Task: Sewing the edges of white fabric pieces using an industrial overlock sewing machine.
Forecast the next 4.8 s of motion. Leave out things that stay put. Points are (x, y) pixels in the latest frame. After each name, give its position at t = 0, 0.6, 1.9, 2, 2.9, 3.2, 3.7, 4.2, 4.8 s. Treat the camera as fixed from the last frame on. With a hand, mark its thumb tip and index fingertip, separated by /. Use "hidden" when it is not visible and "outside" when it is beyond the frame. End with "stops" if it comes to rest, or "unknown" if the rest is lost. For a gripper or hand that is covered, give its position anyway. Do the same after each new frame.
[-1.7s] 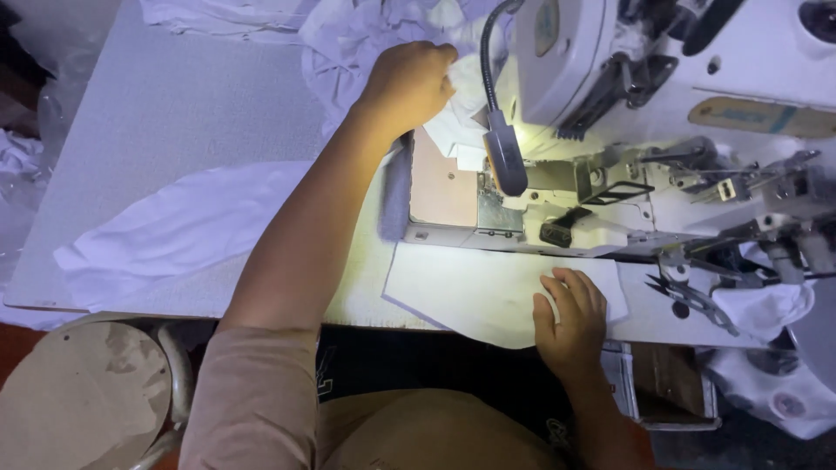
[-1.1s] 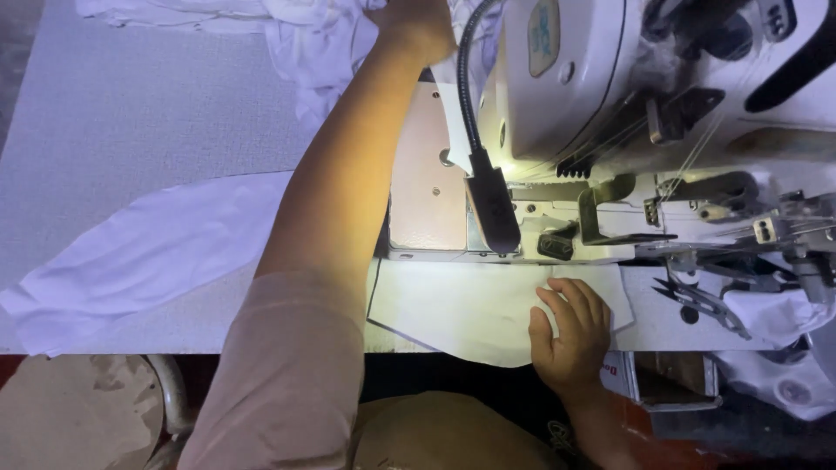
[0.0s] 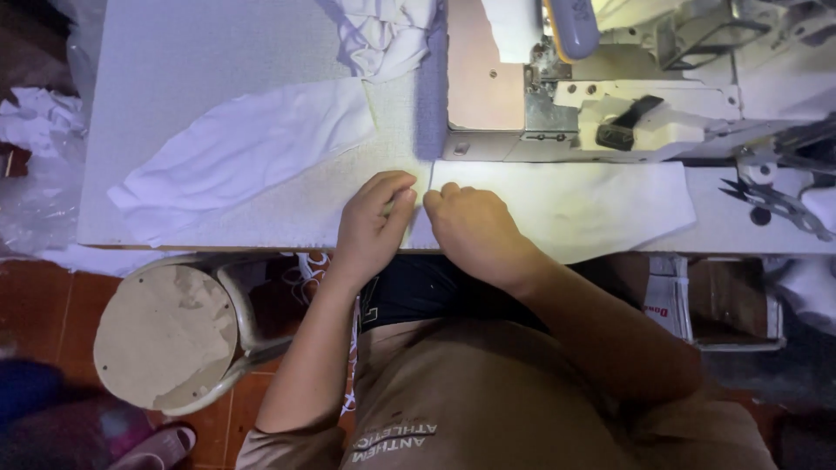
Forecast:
white fabric piece: (562, 209) (565, 206) (563, 209) (562, 208) (599, 284) (598, 214) (580, 193) (565, 191) (565, 192)
left hand: (413, 191)/(417, 182) (467, 210)/(470, 217) (471, 164)/(455, 184) (478, 168)/(472, 176) (567, 309)/(570, 320) (469, 168)/(471, 177) (482, 199)/(481, 206) (464, 208)/(457, 209) (461, 200)/(455, 201)
right hand: (445, 216)/(447, 218) (486, 206)/(480, 207) (636, 206)/(611, 204) (636, 203)/(613, 203) (711, 261)/(694, 226) (771, 195)/(757, 184) (688, 238)/(670, 229) (585, 223)/(590, 222) (591, 201)/(590, 202)

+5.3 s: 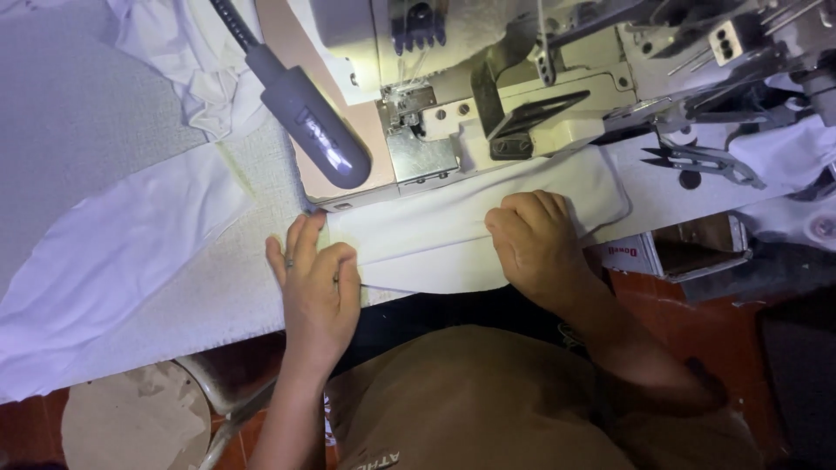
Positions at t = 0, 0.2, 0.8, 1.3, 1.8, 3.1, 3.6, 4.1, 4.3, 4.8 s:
white fabric piece: (464, 215) (461, 213) (368, 275) (414, 253) (419, 240) (415, 236) (377, 207) (378, 210) (381, 223) (383, 241)
left hand: (348, 256)/(350, 258) (360, 268)/(354, 253) (346, 155)/(342, 180) (468, 215)/(421, 156) (470, 205)/(403, 133) (365, 171)/(370, 114) (316, 74)/(330, 29) (417, 317)/(414, 277) (409, 316)/(419, 280) (408, 328)/(414, 292)
right hand: (493, 220)/(491, 223) (472, 249)/(476, 232) (427, 317)/(409, 311) (448, 281)/(433, 291) (446, 285)/(435, 293) (453, 287)/(447, 303) (415, 225)/(416, 230) (428, 296)/(425, 314) (438, 310)/(435, 335) (449, 348)/(448, 370)

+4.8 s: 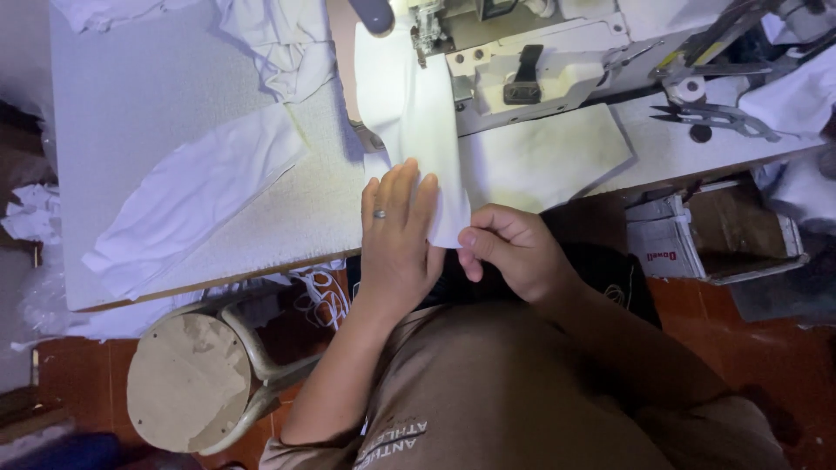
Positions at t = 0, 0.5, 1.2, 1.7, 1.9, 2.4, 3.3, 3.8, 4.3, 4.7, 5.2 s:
white fabric piece: (411, 124) (414, 123) (416, 133) (419, 117) (413, 95) (367, 33) outside (357, 6) stops
white fabric piece: (509, 167) (509, 167) (509, 167) (509, 167) (509, 167) (509, 167) (509, 167) (509, 167) (511, 172) (508, 174) (500, 182)
left hand: (430, 221)/(435, 177) (443, 241)/(445, 228) (421, 144)/(412, 137) (409, 91)/(390, 71) (400, 68)/(380, 44) (415, 85)/(409, 86) (393, 39)/(389, 20) (338, 212)/(335, 199) (362, 196)/(373, 206) (358, 165)/(373, 184) (402, 182)/(401, 182)
right hand: (463, 232)/(463, 253) (461, 235)/(459, 245) (447, 265)/(437, 258) (450, 221)/(441, 211) (443, 178)/(437, 169) (430, 106)/(427, 106) (397, 205)/(398, 202) (378, 212)/(375, 210) (405, 194)/(401, 196) (392, 207)/(381, 214) (542, 155)/(540, 138)

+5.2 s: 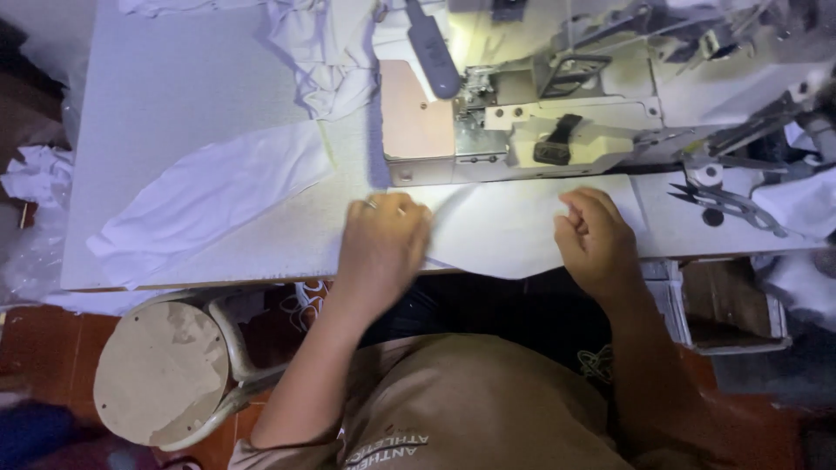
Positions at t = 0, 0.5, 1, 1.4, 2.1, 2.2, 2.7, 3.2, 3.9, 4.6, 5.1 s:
white fabric piece: (512, 227) (505, 226) (544, 244) (642, 254) (659, 270) (609, 272) (553, 187) (525, 221) (513, 224) (506, 228) (422, 241)
left hand: (425, 220)/(423, 220) (404, 205)/(375, 231) (474, 317)/(501, 287) (526, 350)/(488, 233) (455, 346)/(466, 338) (407, 336)/(405, 333) (406, 217)/(417, 203) (424, 225)/(426, 224) (406, 219)/(401, 223) (412, 241)/(405, 212) (421, 125)/(416, 140)
right hand: (563, 217)/(563, 200) (611, 209)/(616, 167) (558, 264)/(538, 231) (712, 226)/(697, 208) (817, 203)/(813, 197) (744, 261)/(729, 254) (684, 218)/(684, 197) (516, 248)/(528, 223) (526, 229)/(525, 231) (518, 231)/(523, 234) (466, 264)/(449, 260)

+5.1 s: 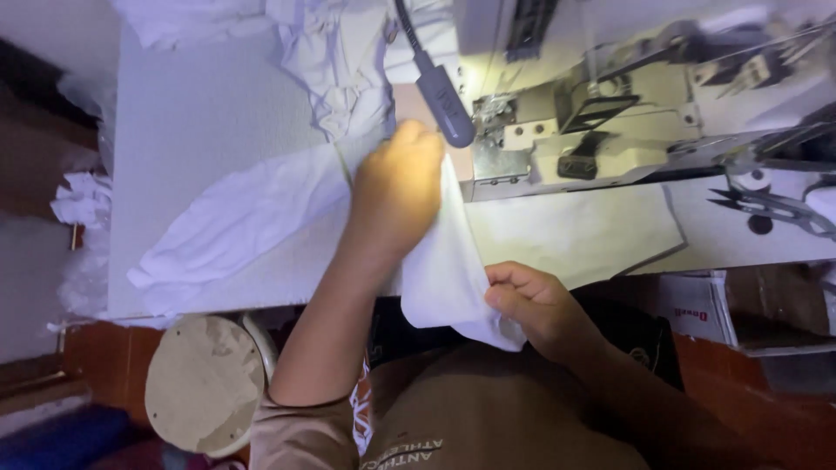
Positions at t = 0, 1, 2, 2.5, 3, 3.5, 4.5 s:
white fabric piece: (444, 261) (494, 240) (499, 236) (504, 224) (496, 231) (479, 234) (453, 191)
left hand: (437, 153)/(433, 168) (544, 212)/(510, 157) (536, 188)/(494, 142) (544, 177)/(505, 132) (539, 182)/(501, 132) (447, 168)/(461, 134) (463, 313)/(467, 255)
right hand: (491, 292)/(472, 287) (520, 299)/(507, 300) (526, 274)/(506, 274) (534, 266)/(516, 266) (514, 277)/(506, 282) (511, 305)/(503, 315) (483, 286)/(473, 275)

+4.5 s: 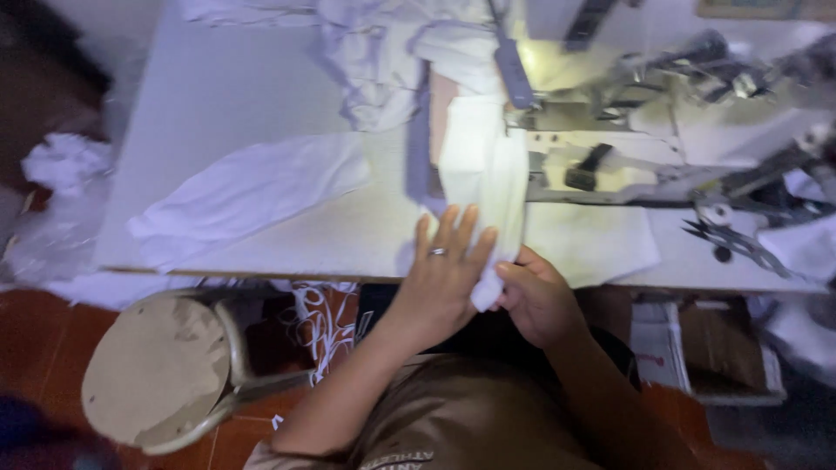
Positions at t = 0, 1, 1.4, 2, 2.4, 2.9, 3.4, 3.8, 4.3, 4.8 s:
white fabric piece: (483, 176) (487, 190) (497, 191) (499, 190) (506, 194) (508, 199) (496, 160) (490, 114) (482, 86) (488, 45)
left hand: (474, 293)/(493, 230) (477, 270)/(498, 242) (484, 288)/(498, 239) (496, 308)/(501, 294) (505, 315)/(514, 303) (506, 194)/(485, 204) (487, 130)/(474, 126) (476, 82)/(469, 70) (453, 53)/(461, 47) (459, 32)/(473, 10)
right hand: (498, 266)/(489, 258) (510, 264)/(495, 279) (509, 295)/(506, 309) (513, 303)/(509, 315) (514, 301)/(520, 266) (529, 335)/(510, 325) (534, 244)/(521, 238) (530, 169)/(521, 168) (525, 171)/(519, 161) (491, 252)/(488, 248)

